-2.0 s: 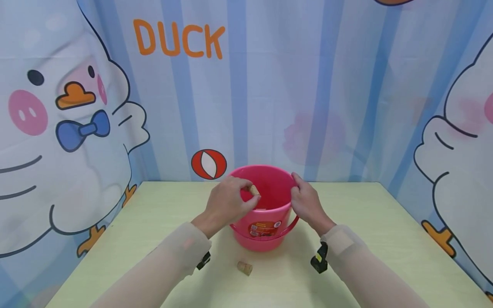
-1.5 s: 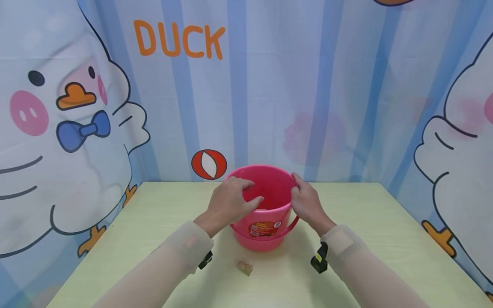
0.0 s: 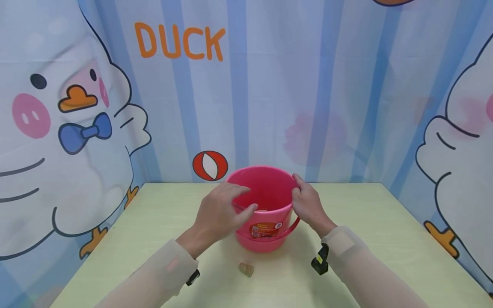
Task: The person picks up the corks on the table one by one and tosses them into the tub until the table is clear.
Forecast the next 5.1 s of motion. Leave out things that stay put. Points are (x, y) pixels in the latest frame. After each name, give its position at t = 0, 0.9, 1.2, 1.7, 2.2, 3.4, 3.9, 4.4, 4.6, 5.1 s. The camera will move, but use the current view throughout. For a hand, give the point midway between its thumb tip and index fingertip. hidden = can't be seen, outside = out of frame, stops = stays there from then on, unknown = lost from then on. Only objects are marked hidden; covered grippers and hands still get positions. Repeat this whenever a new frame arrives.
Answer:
left hand: (252, 196) (244, 207) (244, 213) (245, 224) (246, 240) (251, 254) (251, 259) (251, 263) stops

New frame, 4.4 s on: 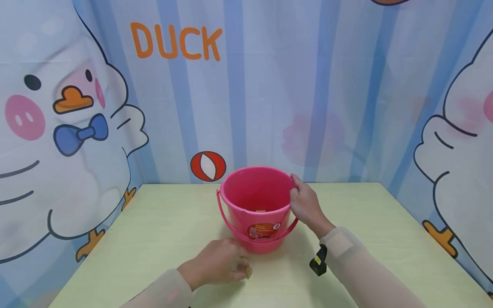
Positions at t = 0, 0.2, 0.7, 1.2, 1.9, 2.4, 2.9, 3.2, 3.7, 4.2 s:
small tan cork: (245, 270) (245, 270) (245, 270) (245, 270) (244, 270) (246, 267) (247, 259) (249, 253) (249, 241) (250, 227)
left hand: (249, 264) (248, 265) (247, 266) (248, 267) (248, 268) (251, 264) (251, 257) (253, 250) (253, 238) (251, 225)

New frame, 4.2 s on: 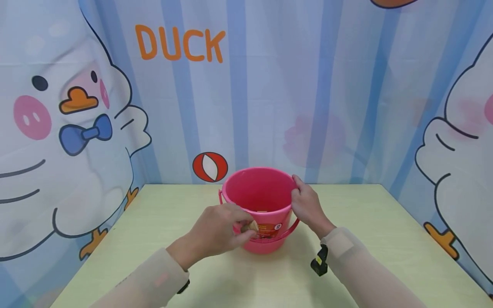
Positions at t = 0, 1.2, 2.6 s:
small tan cork: (252, 227) (252, 198) hidden
left hand: (253, 225) (253, 200) (261, 193)

